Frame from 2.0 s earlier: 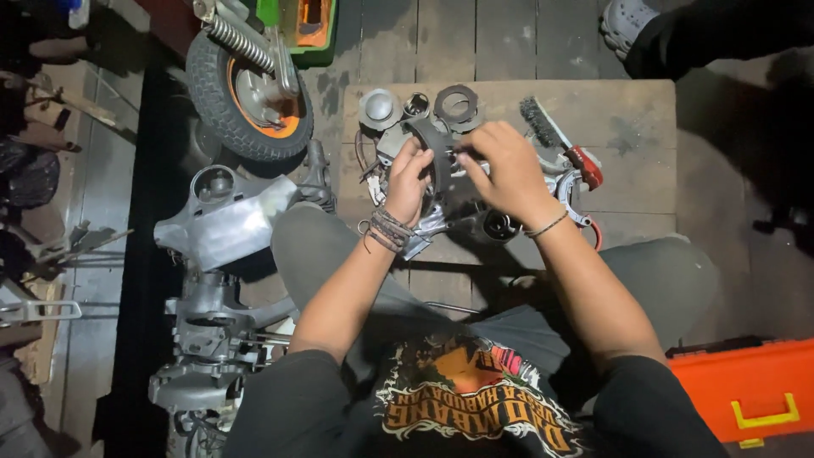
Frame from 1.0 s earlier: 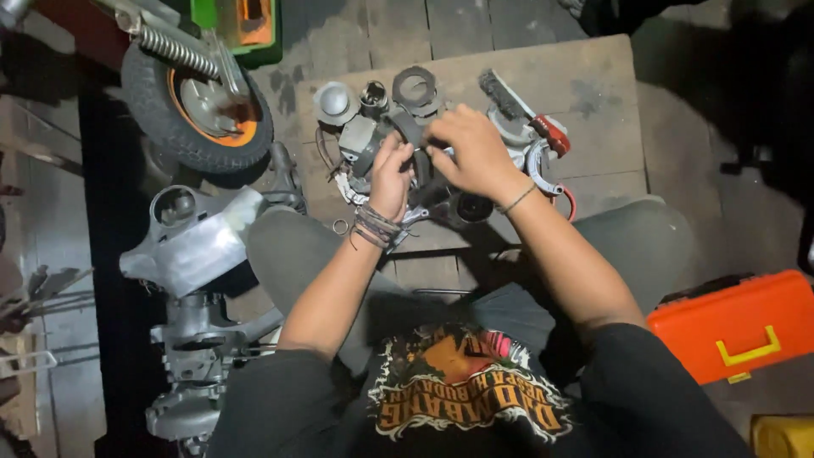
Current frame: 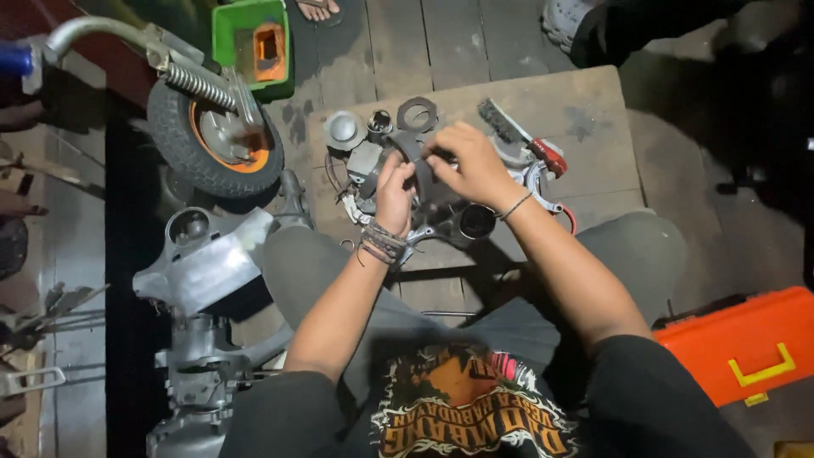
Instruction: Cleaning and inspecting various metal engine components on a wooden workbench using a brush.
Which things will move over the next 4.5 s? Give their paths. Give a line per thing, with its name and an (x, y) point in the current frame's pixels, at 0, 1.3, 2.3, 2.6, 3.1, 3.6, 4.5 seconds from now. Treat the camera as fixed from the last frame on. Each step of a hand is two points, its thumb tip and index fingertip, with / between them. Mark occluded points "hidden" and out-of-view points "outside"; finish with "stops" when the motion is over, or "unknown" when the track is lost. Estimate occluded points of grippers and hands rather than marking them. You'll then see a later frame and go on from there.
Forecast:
thin metal scraping tool: (430, 154) (433, 158) (437, 154) (437, 155) (444, 144) (432, 156) (437, 144)
left hand: (414, 166)/(417, 148) (415, 165)/(418, 153) (414, 166)/(417, 150) (413, 164)/(414, 150) (413, 163)/(413, 149) (414, 163)/(415, 149) (407, 149)/(413, 140)
right hand: (430, 161)/(430, 156) (438, 164)/(436, 159) (438, 159)/(437, 155) (443, 156)/(440, 157) (453, 147)/(453, 140) (437, 158)/(436, 156) (447, 141)/(444, 141)

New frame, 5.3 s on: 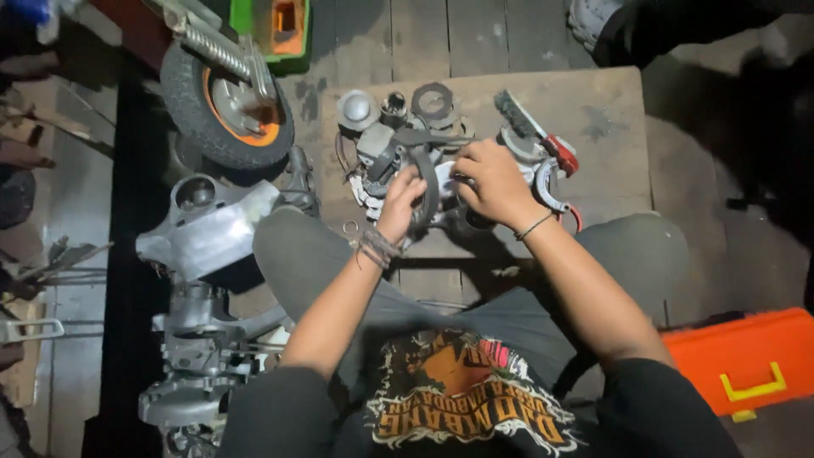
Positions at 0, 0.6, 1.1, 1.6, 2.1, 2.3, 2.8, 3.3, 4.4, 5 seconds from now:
thin metal scraping tool: (455, 179) (443, 194) (462, 171) (447, 184) (457, 178) (451, 181) (454, 181) (456, 176) (446, 179) (449, 174)
right hand: (457, 185)/(458, 177) (445, 204)/(445, 194) (465, 176)/(466, 170) (451, 188)/(450, 183) (460, 181)/(460, 175) (454, 184)/(453, 178) (459, 184)/(457, 178) (461, 183)/(457, 174) (448, 181)/(445, 178) (448, 177)/(446, 174)

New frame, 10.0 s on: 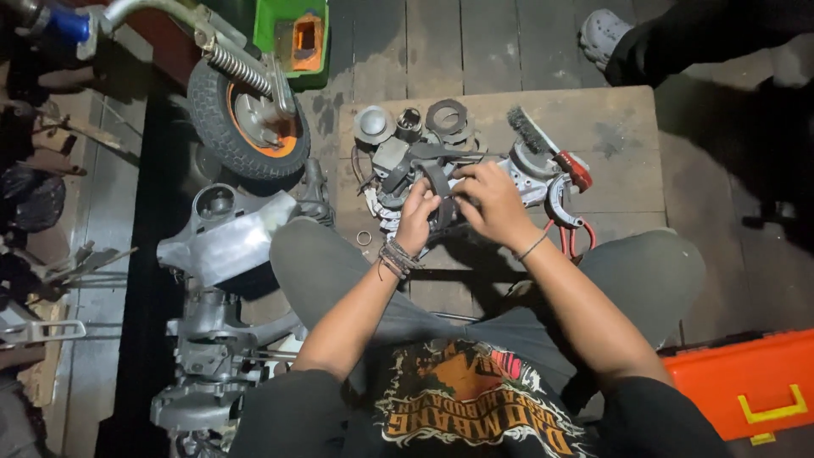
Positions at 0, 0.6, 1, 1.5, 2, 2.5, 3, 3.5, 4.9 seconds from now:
thin metal scraping tool: (453, 195) (451, 198) (452, 194) (467, 183) (459, 189) (463, 187) (465, 184) (455, 194) (450, 196)

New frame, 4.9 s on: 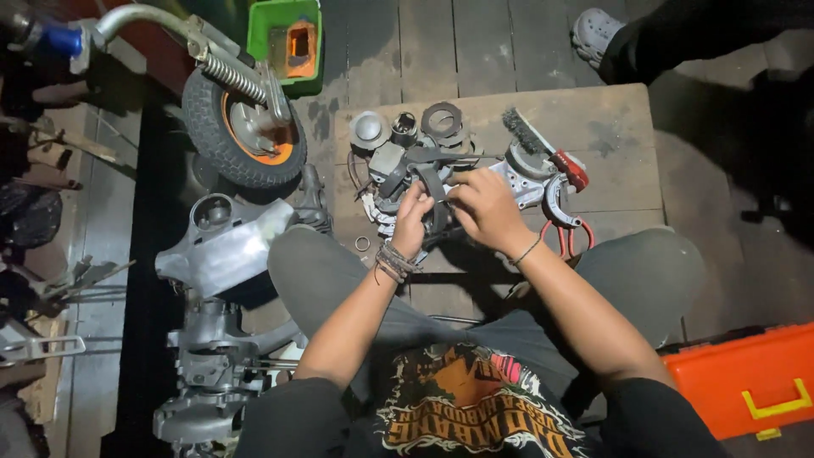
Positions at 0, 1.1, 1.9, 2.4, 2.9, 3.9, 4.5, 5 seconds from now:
thin metal scraping tool: (448, 200) (464, 183) (448, 202) (469, 180) (457, 193) (463, 187) (462, 188) (471, 182)
right hand: (452, 206)/(450, 198) (468, 186)/(466, 181) (454, 205)/(448, 199) (472, 183)/(469, 179) (458, 195)/(456, 193) (463, 192)/(462, 186) (460, 192)/(457, 187) (474, 185)/(470, 182)

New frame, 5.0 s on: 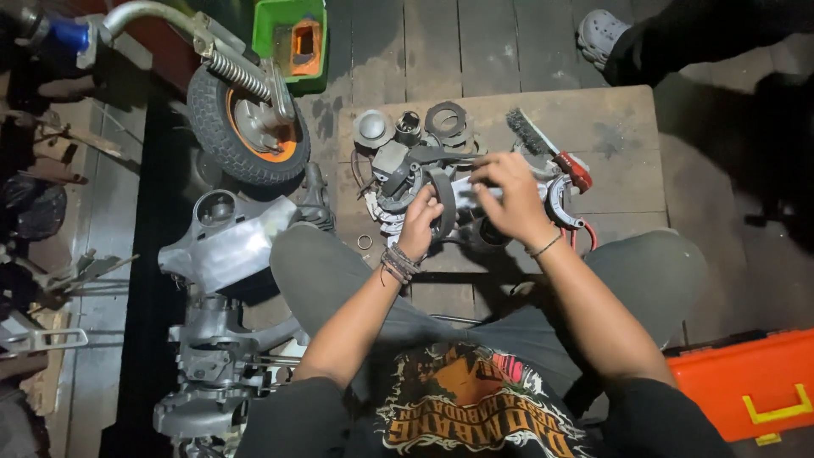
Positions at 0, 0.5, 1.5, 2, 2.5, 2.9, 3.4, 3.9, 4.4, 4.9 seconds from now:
thin metal scraping tool: (473, 182) (467, 185) (469, 183) (459, 192) (461, 190) (454, 191) (463, 185) (466, 183) (451, 199) (467, 174)
right hand: (477, 185)/(472, 182) (472, 188)/(471, 185) (473, 187)/(471, 182) (460, 197)/(458, 193) (460, 195)/(461, 191) (457, 196)/(456, 192) (464, 188)/(462, 186) (470, 186)/(468, 181) (456, 200)/(452, 196) (471, 179)/(470, 173)

